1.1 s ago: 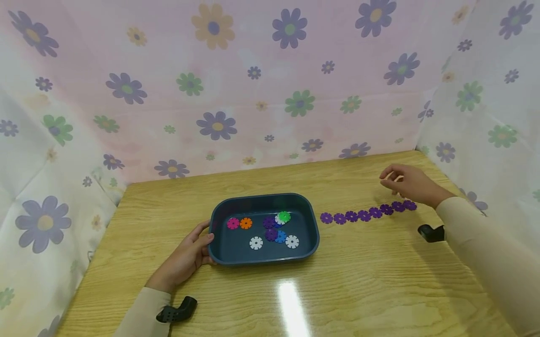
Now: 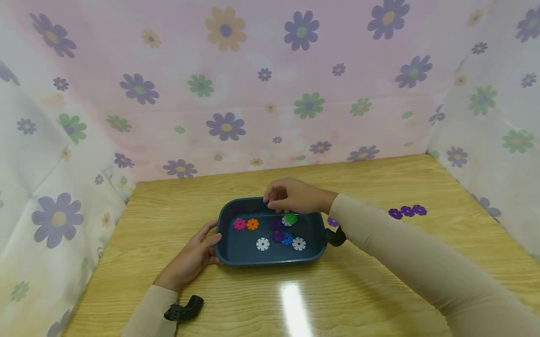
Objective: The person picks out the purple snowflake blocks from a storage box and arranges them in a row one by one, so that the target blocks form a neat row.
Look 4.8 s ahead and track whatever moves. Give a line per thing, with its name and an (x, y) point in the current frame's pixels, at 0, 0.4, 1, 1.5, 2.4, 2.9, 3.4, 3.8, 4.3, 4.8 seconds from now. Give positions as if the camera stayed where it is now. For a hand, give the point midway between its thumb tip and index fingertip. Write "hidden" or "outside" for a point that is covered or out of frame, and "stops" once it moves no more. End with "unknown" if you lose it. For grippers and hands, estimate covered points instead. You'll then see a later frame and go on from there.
purple snowflake block: (276, 226) (276, 226) (276, 225) (274, 223) (271, 220) (322, 189) (377, 188) (398, 187) (415, 189) (431, 193)
right hand: (272, 205) (268, 219) (277, 227) (277, 233) (277, 220) (330, 188) (386, 186) (408, 185) (424, 186) (441, 190)

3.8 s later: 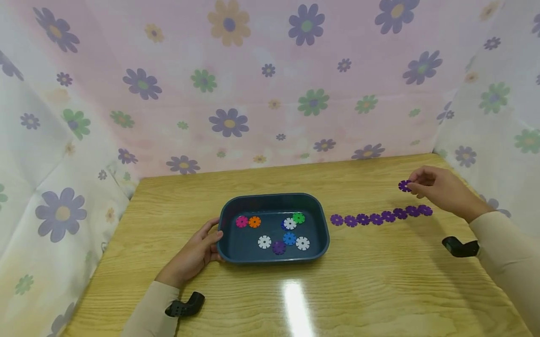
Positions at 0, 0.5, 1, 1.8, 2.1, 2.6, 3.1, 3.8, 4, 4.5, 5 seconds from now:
purple snowflake block: (404, 186) (421, 188) (438, 193) (440, 208) stops
right hand: (414, 185) (431, 185) (448, 190) (448, 205) (446, 202) (364, 179) (281, 216) (280, 247) stops

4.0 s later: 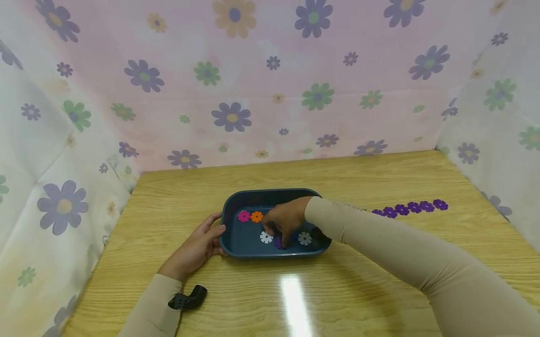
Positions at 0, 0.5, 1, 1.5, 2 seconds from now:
purple snowflake block: (281, 242) (280, 240) (278, 240) (303, 202) (367, 191)
right hand: (283, 244) (283, 241) (283, 240) (311, 203) (371, 192)

